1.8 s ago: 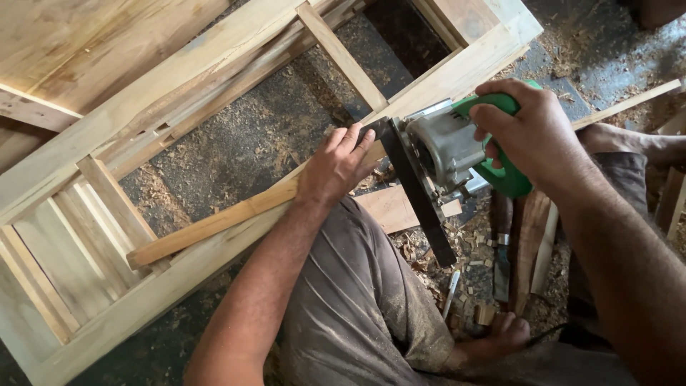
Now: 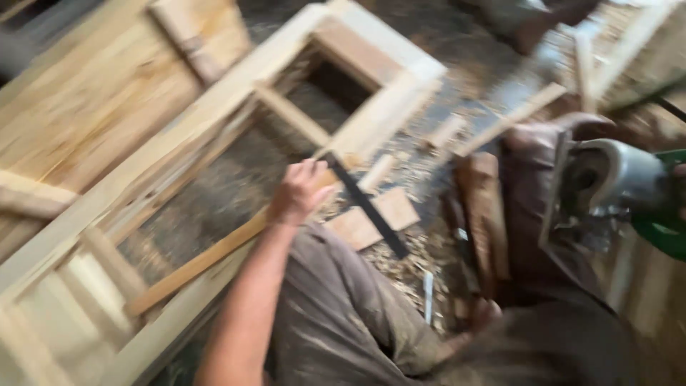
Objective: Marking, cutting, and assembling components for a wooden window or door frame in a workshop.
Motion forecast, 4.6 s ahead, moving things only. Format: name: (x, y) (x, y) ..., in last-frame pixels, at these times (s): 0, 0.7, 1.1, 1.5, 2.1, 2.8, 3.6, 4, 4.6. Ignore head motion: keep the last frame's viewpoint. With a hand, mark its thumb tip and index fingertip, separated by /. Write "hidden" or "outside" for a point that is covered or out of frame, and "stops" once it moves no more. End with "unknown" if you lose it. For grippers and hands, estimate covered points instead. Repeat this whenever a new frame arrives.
black metal try square: (364, 204) (351, 189) (343, 201) (340, 214) (454, 233) (472, 239) stops
long narrow wooden strip: (225, 248) (309, 163) (214, 225) (210, 223) (231, 197) (360, 198) (343, 224) (223, 293) (223, 293)
wood-handled chisel: (461, 234) (461, 234) (461, 234) (461, 234) (461, 234) (461, 234) (450, 252) (404, 224) (360, 159)
club-shaped wooden mallet: (480, 220) (480, 220) (480, 220) (480, 220) (480, 220) (480, 220) (480, 220) (480, 220) (452, 221)
left hand: (329, 190)/(321, 163) (327, 177)/(314, 154) (314, 184)/(307, 162) (308, 195)/(304, 175) (309, 187)/(311, 170) (364, 214)/(358, 199) (363, 187)/(349, 194) (398, 186)/(393, 194) (371, 150)/(362, 154)

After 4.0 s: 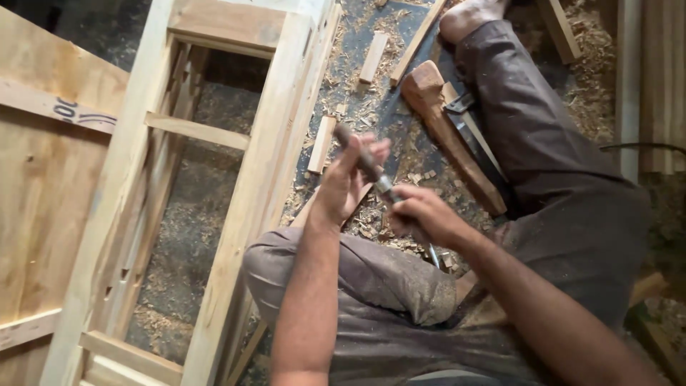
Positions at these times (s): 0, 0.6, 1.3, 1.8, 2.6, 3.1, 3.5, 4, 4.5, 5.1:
wood-handled chisel: (382, 184) (275, 162) (272, 166) (305, 164) (338, 161) (316, 161) (321, 147) (317, 153) (314, 158) (311, 163)
club-shaped wooden mallet: (448, 131) (450, 125) (441, 119) (461, 137) (360, 135) (389, 143) (392, 131) (360, 159) (406, 140) (353, 175)
left hand: (356, 142)/(365, 144) (297, 130)/(293, 137) (305, 132)/(290, 137) (337, 134)/(329, 141) (370, 144)/(356, 143) (346, 145)/(335, 146) (347, 134)/(338, 139) (364, 139)/(355, 146) (342, 132)/(333, 143) (356, 143)/(340, 128)
right hand: (402, 201)/(393, 205) (492, 182)/(491, 162) (463, 220)/(469, 199) (458, 233)/(479, 153) (412, 225)/(430, 147) (433, 238)/(455, 157) (424, 238)/(452, 153) (408, 230)/(425, 158) (438, 233)/(471, 159) (411, 252)/(426, 175)

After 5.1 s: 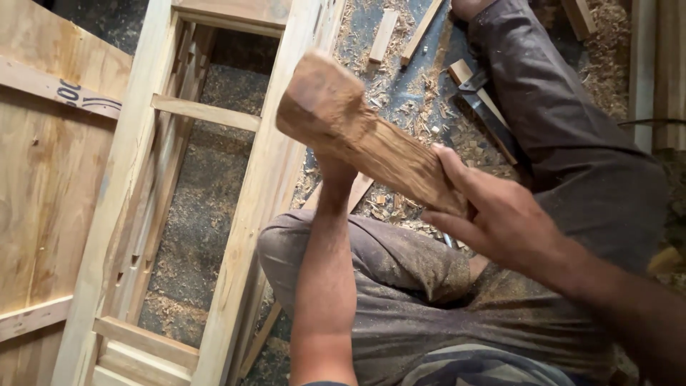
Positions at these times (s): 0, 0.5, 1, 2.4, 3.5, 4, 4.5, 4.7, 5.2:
club-shaped wooden mallet: (370, 142) (409, 120) (396, 110) (351, 127) hidden (465, 149) stops
left hand: (362, 119)/(346, 105) (334, 116)/(326, 125) (336, 114)/(327, 122) (351, 129)/(331, 109) (341, 122)/(333, 127) (353, 124)/(353, 124) (374, 107)/(389, 113) (329, 174)/(332, 189) (347, 165)/(337, 164)
right hand: (426, 222)/(440, 144) (443, 215)/(468, 137) (441, 216)/(465, 133) (408, 214)/(415, 135) (350, 156)/(370, 139) (258, 147)/(316, 161) (240, 153)/(302, 173) (240, 153)/(305, 173) (261, 159)/(314, 171)

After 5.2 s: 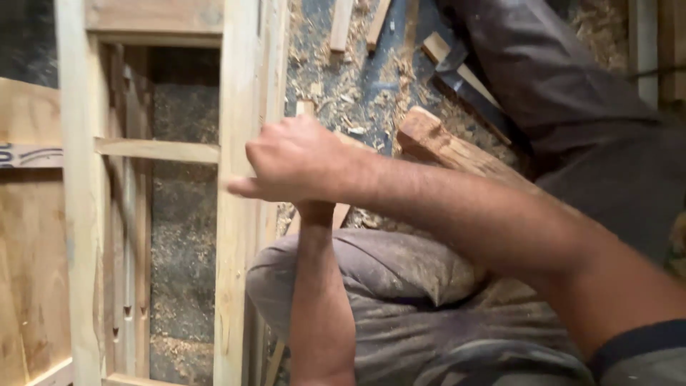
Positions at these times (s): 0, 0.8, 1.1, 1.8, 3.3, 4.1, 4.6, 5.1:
long narrow wooden strip: (275, 360) (275, 360) (275, 360) (275, 360) outside (327, 187) (333, 189) (290, 377)
left hand: (327, 152)/(316, 152) (277, 165)/(274, 172) (283, 172)/(284, 175) (287, 210)/(294, 208) (343, 188)/(316, 182) (331, 196)/(319, 194) (345, 198)/(325, 193) (363, 170)/(353, 160)
right hand: (220, 197)/(288, 195) (171, 220)/(213, 206) (163, 255)/(233, 243) (205, 219)/(291, 208) (452, 213)/(443, 197) (454, 214)/(443, 194) (456, 214)/(445, 198) (445, 224)/(430, 219)

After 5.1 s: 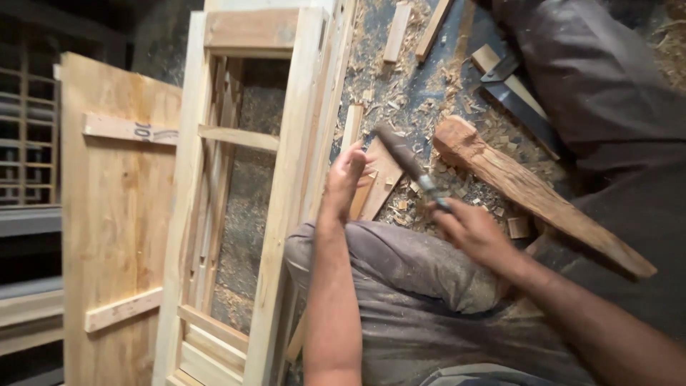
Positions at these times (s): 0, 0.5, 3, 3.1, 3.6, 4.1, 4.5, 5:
wood-handled chisel: (424, 182) (325, 138) (310, 143) (314, 150) (316, 148) (316, 150) (289, 159) (294, 143)
club-shaped wooden mallet: (525, 191) (532, 169) hidden (435, 86) (577, 74) (571, 74) (432, 86) (458, 74)
left hand: (362, 155)/(365, 151) (343, 131)/(333, 132) (328, 135)/(315, 132) (331, 136)/(315, 132) (331, 141)/(324, 142) (332, 143)/(324, 145) (308, 146)/(306, 155) (315, 134)/(309, 146)
right hand: (437, 217)/(428, 213) (515, 213)/(527, 172) unknown

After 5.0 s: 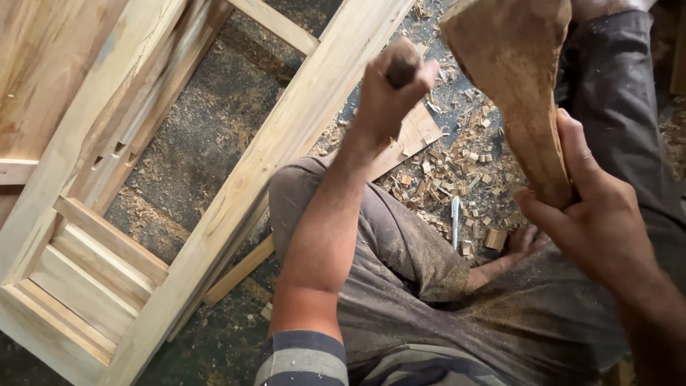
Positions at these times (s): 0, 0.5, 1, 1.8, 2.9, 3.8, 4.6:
wood-handled chisel: (401, 68) (412, 100) (409, 96) (356, 109) (435, 101) (443, 91) (456, 94)
club-shaped wooden mallet: (525, 96) (459, 82) (490, 66) (474, 117) (490, 137) (515, 97) (549, 115)
left hand: (433, 71)/(414, 80) (451, 92)/(437, 86) (434, 104)/(416, 105) (386, 108)/(384, 112) (458, 93)/(443, 94) (473, 95)/(458, 89) (480, 98)/(464, 91)
right hand: (518, 201)/(570, 108) (511, 158)/(518, 92) (513, 149)/(540, 88) (500, 178)/(504, 123) (494, 189)/(511, 149) (525, 152)/(543, 105) (532, 149)/(571, 98)

